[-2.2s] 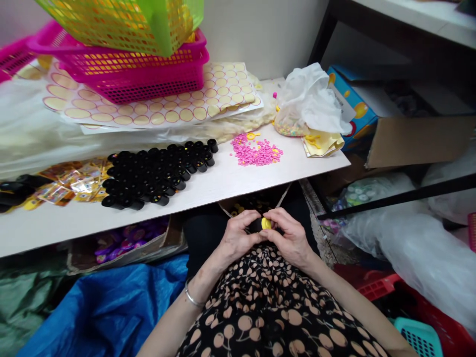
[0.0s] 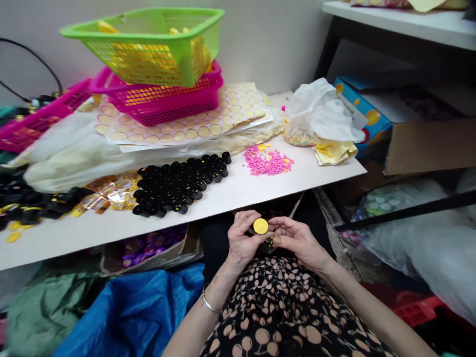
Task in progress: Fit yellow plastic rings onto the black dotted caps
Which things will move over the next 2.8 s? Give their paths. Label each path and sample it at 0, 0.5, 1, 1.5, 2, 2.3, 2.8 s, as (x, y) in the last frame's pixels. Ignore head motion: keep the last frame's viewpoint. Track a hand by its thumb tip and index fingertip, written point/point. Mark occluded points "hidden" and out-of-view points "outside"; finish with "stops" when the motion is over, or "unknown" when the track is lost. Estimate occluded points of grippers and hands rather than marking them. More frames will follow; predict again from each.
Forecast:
black cap with yellow ring: (260, 227) (257, 234) (241, 235) (244, 236) (255, 237) (255, 232) (255, 233)
left hand: (270, 233)/(263, 218) (250, 248)/(239, 223) (237, 222)/(239, 218) (241, 236)/(241, 226) (250, 250)/(253, 236) (249, 236)/(253, 226) (249, 235)/(250, 227)
right hand: (271, 241)/(266, 222) (255, 242)/(248, 227) (241, 239)/(240, 221) (251, 244)/(240, 226) (257, 244)/(251, 233) (259, 242)/(254, 228) (260, 242)/(256, 227)

